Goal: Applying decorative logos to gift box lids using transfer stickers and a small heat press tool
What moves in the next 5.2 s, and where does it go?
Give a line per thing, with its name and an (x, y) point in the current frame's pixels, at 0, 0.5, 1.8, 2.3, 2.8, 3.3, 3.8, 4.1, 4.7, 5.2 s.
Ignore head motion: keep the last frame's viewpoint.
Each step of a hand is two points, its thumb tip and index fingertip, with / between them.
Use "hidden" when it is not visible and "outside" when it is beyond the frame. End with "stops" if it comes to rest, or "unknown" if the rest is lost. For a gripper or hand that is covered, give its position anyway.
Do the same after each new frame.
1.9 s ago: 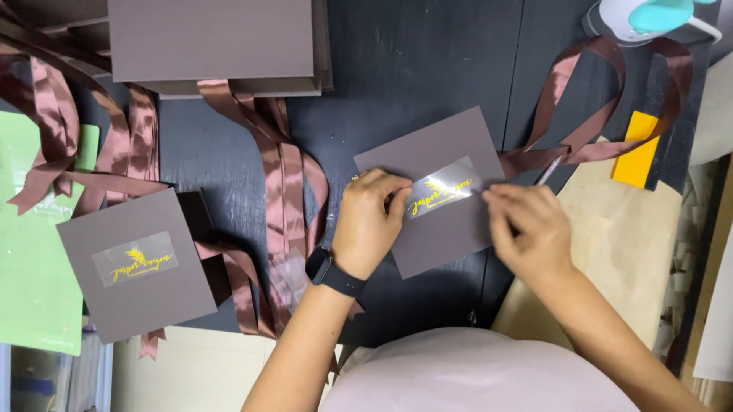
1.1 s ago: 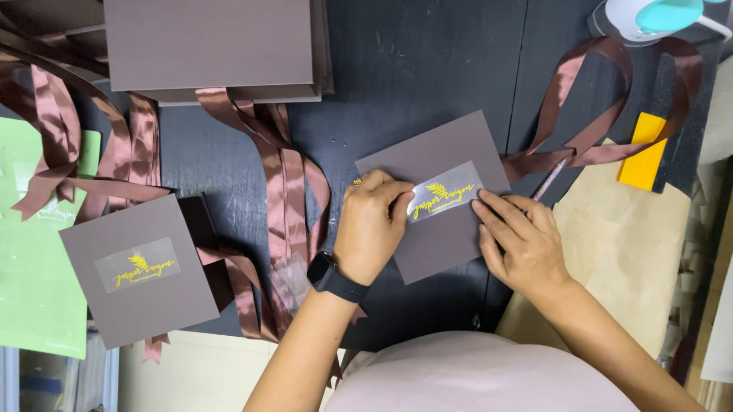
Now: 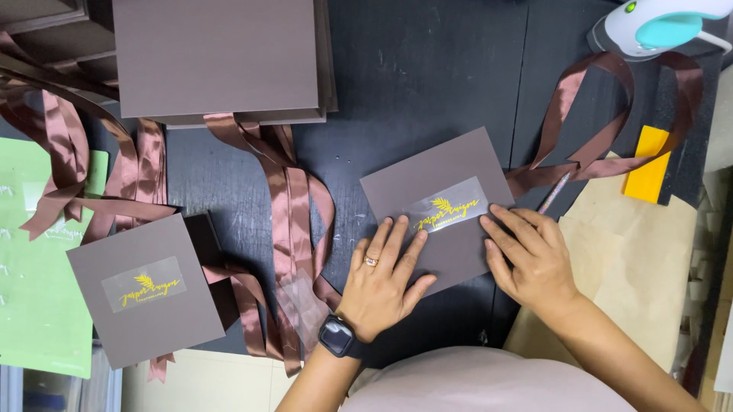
tan protective sheet: (619, 269) (619, 269) (619, 269) (619, 269) (619, 269) (619, 269) (619, 269) (619, 269) (619, 269) (599, 306)
left hand: (434, 275)/(425, 232) (436, 276)/(428, 233) (436, 274)/(430, 232) (437, 275)/(429, 232) (437, 275)/(429, 232) (435, 274)/(427, 231) (433, 275)/(426, 234) (433, 275)/(425, 234) (432, 277)/(423, 240) (478, 276)/(455, 207)
right hand: (490, 238)/(482, 221) (489, 236)/(482, 221) (469, 245)/(471, 198) (461, 255)/(463, 191) (459, 258)/(463, 192) (484, 237)/(498, 175) (460, 260)/(466, 201) (431, 276)/(440, 210) (514, 247)/(519, 200) (572, 280)/(608, 220)

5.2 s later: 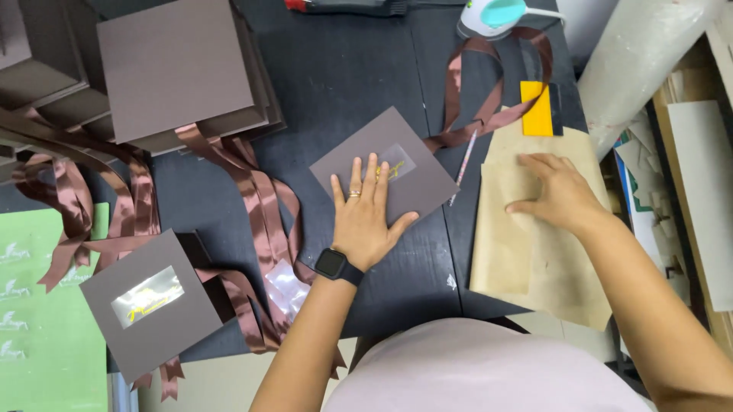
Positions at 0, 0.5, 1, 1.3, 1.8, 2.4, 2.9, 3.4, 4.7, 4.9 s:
tan protective sheet: (541, 229) (544, 237) (454, 218) (450, 210) (480, 196) (457, 248) (351, 291) (412, 247) (413, 231) (415, 236)
white and teal mini heat press: (494, 14) (494, 14) (494, 14) (494, 14) (494, 14) (494, 14) (494, 14) (494, 14) (503, 19) outside
left hand: (416, 212)/(385, 164) (488, 302)/(468, 229) (373, 217)/(344, 203) (360, 217)/(332, 207) (415, 223)/(405, 220) (375, 290)/(384, 190) (273, 235)/(271, 235) (354, 232)/(340, 206) (379, 227)/(345, 206) (379, 229)/(346, 207)
right hand: (509, 211)/(520, 156) (524, 163)/(511, 147) (413, 125)/(414, 101) (402, 182)/(398, 153) (424, 282)/(413, 188) (515, 267)/(491, 225) (390, 203)/(390, 202) (425, 166)/(436, 130) (485, 1)/outside outside

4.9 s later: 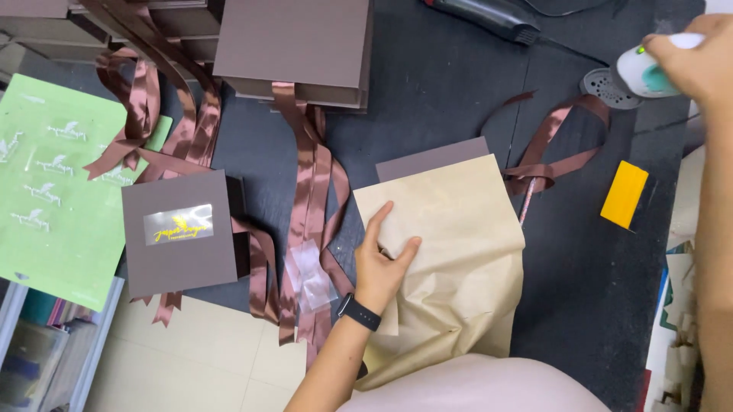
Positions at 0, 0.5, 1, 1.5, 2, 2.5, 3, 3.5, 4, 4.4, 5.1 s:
tan protective sheet: (447, 261) (437, 276) (430, 276) (428, 280) (427, 283) (423, 284) (425, 282) (427, 290) stops
white and teal mini heat press: (653, 69) (433, 196) (423, 193) (446, 183) (434, 211) (426, 196) (460, 195) (451, 183) (455, 201) (474, 174) (441, 199)
left hand: (414, 239)/(391, 205) (412, 240)/(382, 197) (406, 236)/(380, 198) (421, 234)/(401, 192) (431, 243)/(398, 180) (430, 248)/(396, 178) (433, 252)/(398, 180) (436, 251)/(401, 180) (436, 254)/(401, 181) (435, 249)/(399, 179) (438, 250)/(405, 178)
right hand: (646, 33)/(682, 47) (411, 186)/(448, 184) (401, 189)/(439, 182) (424, 170)/(459, 170) (415, 203)/(447, 196) (404, 188)/(441, 183) (440, 185)/(473, 179) (430, 167)/(469, 169) (433, 191)/(467, 185) (456, 159)/(492, 160) (419, 188)/(455, 186)

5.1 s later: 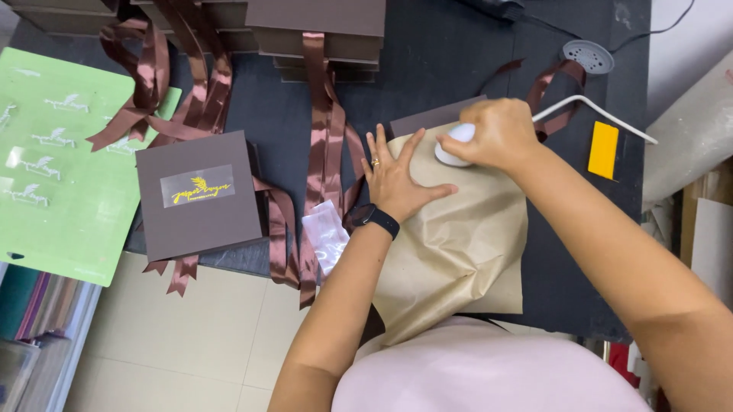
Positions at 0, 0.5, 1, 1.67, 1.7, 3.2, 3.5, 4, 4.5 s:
white and teal mini heat press: (459, 144) (453, 154) (461, 144) (461, 132) (462, 132) (467, 139) (471, 152) (463, 133) (481, 141)
right hand: (437, 138)/(469, 136) (432, 151)/(460, 145) (440, 136)/(469, 133) (439, 119)/(471, 120) (438, 119)/(470, 120) (445, 131)/(475, 129) (451, 147)/(477, 139) (442, 120)/(471, 121) (463, 125)/(492, 126)

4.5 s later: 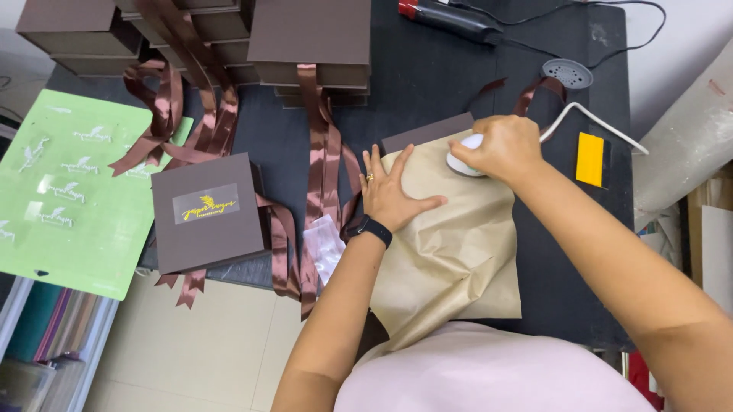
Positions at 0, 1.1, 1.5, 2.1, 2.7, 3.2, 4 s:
tan protective sheet: (444, 237) (445, 239) (446, 235) (443, 231) (445, 229) (450, 234) (459, 234)
white and teal mini heat press: (467, 154) (432, 160) (450, 161) (466, 155) (437, 142) (449, 150) (591, 64)
left hand: (449, 204)/(412, 145) (449, 202)/(410, 145) (449, 204)/(411, 144) (446, 201)/(408, 144) (447, 199)/(409, 143) (447, 202)/(408, 143) (399, 181)/(397, 153)
right hand: (449, 141)/(478, 141) (412, 159)/(441, 153) (431, 158)/(459, 153) (448, 150)/(475, 145) (414, 143)/(442, 140) (421, 158)/(444, 149) (575, 46)/(600, 44)

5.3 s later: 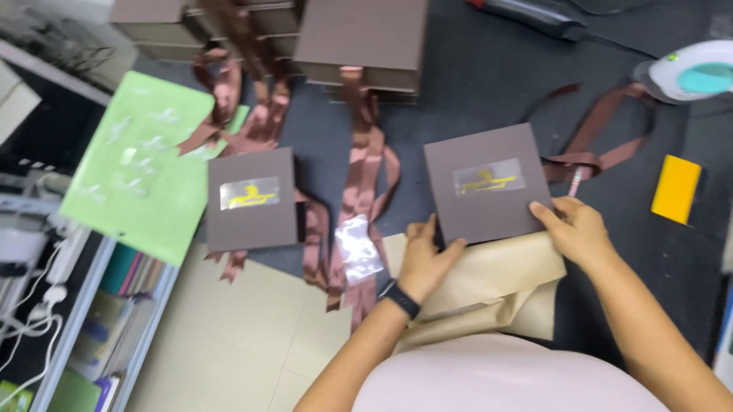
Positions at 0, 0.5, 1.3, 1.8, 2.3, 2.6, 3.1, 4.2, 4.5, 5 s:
brown gift box with ribbon: (489, 185) (519, 170) (430, 189) (357, 208) (351, 169) (130, 184) (261, 187) (267, 185) stops
brown gift box with ribbon: (252, 199) (252, 199) (258, 205) (256, 205) (214, 197) outside outside (495, 182) (514, 191) (511, 187)
left hand: (463, 245)/(431, 215) (489, 260)/(459, 201) (237, 241)/(229, 256) (233, 243)/(234, 256) (192, 253)/(195, 253) (28, 379)/(30, 351) outside (450, 227)/(434, 206) (481, 234)/(461, 219) (491, 211)/(481, 173)
right hand: (539, 207)/(545, 216) (605, 171)/(588, 154) (503, 233)/(496, 190) (406, 242)/(411, 200) (436, 240)/(415, 184) (285, 294)/(256, 201) (280, 227)/(306, 195) (682, 269)/(679, 232) (664, 263)/(652, 246) (540, 199)/(542, 171)

